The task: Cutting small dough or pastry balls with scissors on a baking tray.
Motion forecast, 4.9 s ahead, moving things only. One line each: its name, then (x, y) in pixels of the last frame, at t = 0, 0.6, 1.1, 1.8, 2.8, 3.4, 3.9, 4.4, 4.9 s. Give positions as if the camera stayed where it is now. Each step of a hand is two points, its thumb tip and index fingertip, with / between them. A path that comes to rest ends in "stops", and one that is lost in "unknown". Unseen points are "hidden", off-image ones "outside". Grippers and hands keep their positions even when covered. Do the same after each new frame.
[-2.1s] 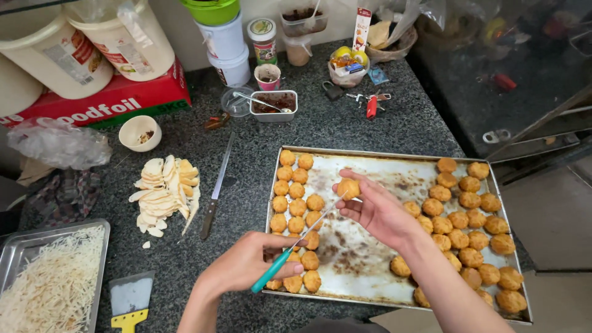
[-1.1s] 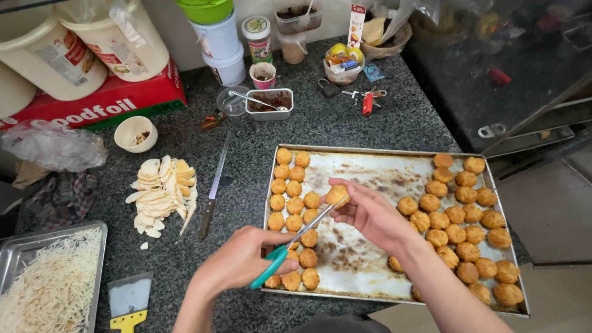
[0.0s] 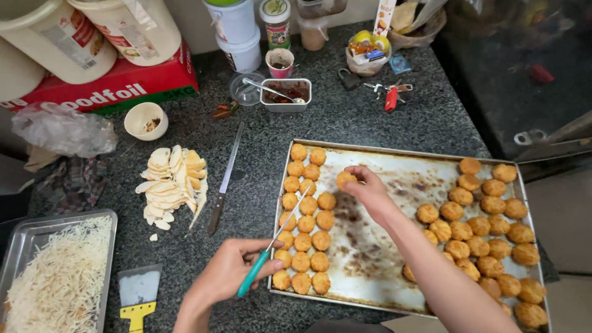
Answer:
teal-handled scissors: (266, 253) (271, 248) (300, 250) (302, 267) (299, 266) (300, 264) (306, 264) (303, 264) (286, 255)
golden pastry ball: (346, 180) (328, 185) stops
golden pastry ball: (426, 214) (426, 214) (434, 207) (375, 203) (373, 205) (370, 209) (363, 217) (363, 216) (357, 206)
left hand: (281, 269)/(282, 252) (283, 261)/(284, 247) (315, 266)/(312, 248) (316, 290)/(319, 266) (313, 288)/(314, 264) (312, 286)/(310, 258) (316, 289)/(317, 259) (313, 289)/(316, 260) (306, 271)/(306, 248)
right hand: (346, 186)/(345, 172) (373, 189)/(376, 177) (427, 213)/(438, 198) (386, 194)/(361, 179) (384, 191)/(359, 180) (377, 196)/(356, 185) (369, 204)/(346, 193) (372, 202)/(347, 192) (367, 201)/(347, 186)

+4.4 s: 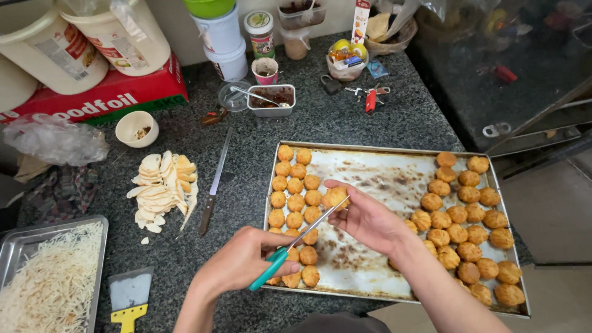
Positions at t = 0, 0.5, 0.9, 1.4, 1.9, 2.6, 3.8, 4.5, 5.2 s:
teal-handled scissors: (285, 250) (269, 242) (258, 241) (259, 244) (290, 246) (282, 252) (289, 247) (277, 247) (264, 237)
golden pastry ball: (336, 198) (333, 194) (327, 164) (316, 168) stops
golden pastry ball: hidden hidden hidden hidden (406, 232) (357, 184) (340, 192) (336, 194) (334, 151)
left hand: (294, 272)/(297, 247) (287, 255)/(288, 236) (272, 253)/(271, 239) (274, 255)/(271, 241) (305, 261)/(300, 241) (295, 269)/(297, 251) (298, 267)/(299, 243) (295, 262)/(299, 242) (278, 248)/(280, 234)
right hand: (348, 190)/(326, 184) (345, 190)/(326, 179) (324, 170)/(329, 156) (340, 175)/(343, 168) (404, 245)/(404, 219) (367, 179)/(351, 166) (352, 183)/(332, 181) (346, 190)/(330, 186) (331, 155)/(337, 145)

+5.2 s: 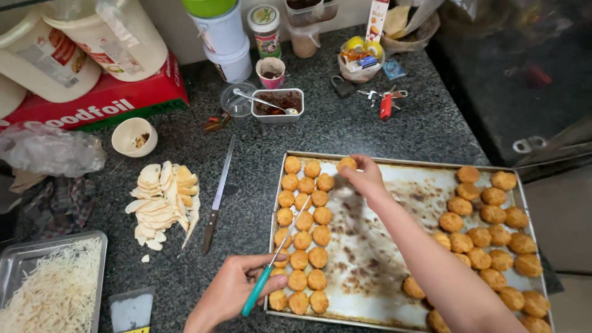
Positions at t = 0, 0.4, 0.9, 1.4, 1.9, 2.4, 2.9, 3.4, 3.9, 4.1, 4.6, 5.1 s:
teal-handled scissors: (268, 269) (269, 269) (288, 271) (309, 292) (354, 300) (366, 300) (334, 299) (321, 303) (313, 311) (308, 319) (272, 328) outside
golden pastry ball: (347, 166) (335, 168) stops
golden pastry ball: (413, 287) (413, 287) (413, 287) (418, 266) (441, 216) (446, 226) (421, 235) (391, 251) (381, 261) (377, 264) (353, 279) (343, 324)
left hand: (284, 284)/(286, 265) (284, 284)/(283, 265) (299, 287)/(301, 268) (324, 310)/(319, 285) (371, 328)/(370, 298) (384, 327)/(380, 298) (346, 327)/(344, 294) outside/(332, 296) outside/(326, 308) outside/(326, 315) outside/(293, 324) outside
right hand: (344, 170)/(351, 158) (341, 170)/(351, 159) (396, 248)/(395, 241) (413, 277)/(418, 257) (458, 213)/(428, 194) (460, 217)/(426, 202) (432, 219)/(400, 207) (398, 234)/(369, 220) (391, 237)/(358, 228) (386, 237)/(355, 228) (361, 270)/(349, 239) (344, 327)/(345, 296)

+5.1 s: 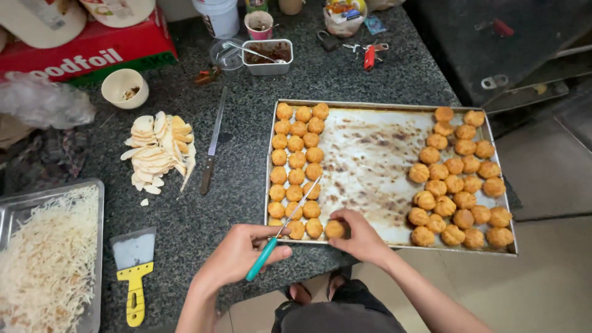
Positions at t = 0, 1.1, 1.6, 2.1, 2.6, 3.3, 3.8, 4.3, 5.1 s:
teal-handled scissors: (274, 240) (322, 220) (329, 223) (322, 223) (326, 221) (318, 227) (290, 228) (286, 229) (319, 218)
golden pastry ball: (418, 216) (416, 180) (399, 154) (390, 157) (381, 166) (374, 170) (346, 186) (329, 205) (330, 208)
golden pastry ball: (425, 200) (425, 200) (425, 200) (425, 200) (425, 200) (425, 200) (425, 200) (425, 200) (418, 180)
left hand: (288, 255)/(286, 236) (340, 234)/(331, 216) (345, 244)/(344, 225) (340, 241)/(335, 221) (340, 242)/(333, 216) (338, 246)/(336, 225) (307, 243)/(306, 224) (303, 242)/(299, 227) (338, 232)/(330, 217)
right hand: (334, 242)/(333, 218) (428, 180)/(419, 172) (412, 141)/(384, 138) (404, 141)/(370, 142) (391, 153)/(363, 154) (382, 161)/(356, 155) (340, 196)/(337, 177) (334, 208)/(333, 191) (419, 187)/(417, 170)

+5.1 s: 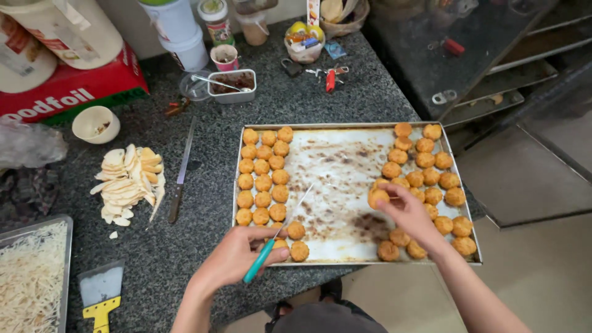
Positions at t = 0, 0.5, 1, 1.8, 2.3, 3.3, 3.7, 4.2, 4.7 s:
teal-handled scissors: (271, 242) (271, 250) (270, 251) (275, 247) (274, 248) (231, 261) (222, 256) (241, 238) (276, 216)
golden pastry ball: (378, 198) (334, 178) (332, 183) (327, 193) (325, 194) (302, 200) (290, 209) stops
golden pastry ball: (380, 186) (380, 186) (380, 186) (380, 186) (380, 186) (380, 186) (380, 186) (376, 184) (360, 140)
left hand: (287, 256)/(284, 241) (282, 270)/(287, 250) (282, 273)/(287, 249) (282, 270)/(287, 245) (282, 272)/(288, 245) (246, 273)/(248, 256) (237, 268)/(242, 250) (253, 251)/(258, 237) (290, 228)/(291, 215)
right hand: (380, 205)/(379, 188) (350, 173)/(326, 167) (347, 176)/(324, 174) (338, 183)/(317, 183) (338, 183)/(315, 186) (300, 208)/(301, 191) (302, 216)/(300, 196) (377, 195)/(378, 168) (369, 146)/(355, 134)

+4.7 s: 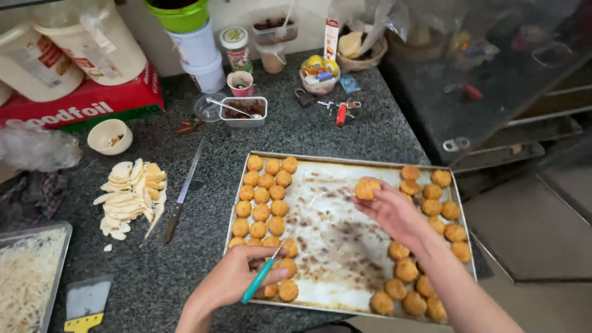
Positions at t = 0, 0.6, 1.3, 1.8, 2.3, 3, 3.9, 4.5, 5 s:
teal-handled scissors: (271, 261) (270, 254) (255, 255) (257, 255) (256, 259) (235, 269) (262, 258) stops
golden pastry ball: (366, 189) (328, 187) (310, 198) (300, 210) (300, 210) (304, 219) (291, 228) stops
golden pastry ball: (398, 213) (398, 213) (398, 213) (398, 213) (398, 213) (398, 213) (395, 214) (344, 190) (327, 195)
left hand: (284, 277)/(287, 260) (281, 271)/(286, 253) (264, 274)/(268, 255) (262, 276)/(268, 251) (263, 282)/(269, 255) (246, 285)/(252, 267) (274, 273)/(276, 259) (273, 272)/(281, 257) (270, 276)/(277, 255)
right hand: (376, 194)/(363, 179) (343, 181)/(320, 175) (330, 190)/(312, 184) (318, 200)/(299, 199) (321, 198)/(299, 199) (309, 227)/(312, 211) (387, 219)/(408, 209) (357, 190)/(339, 175) (339, 190)/(317, 182)

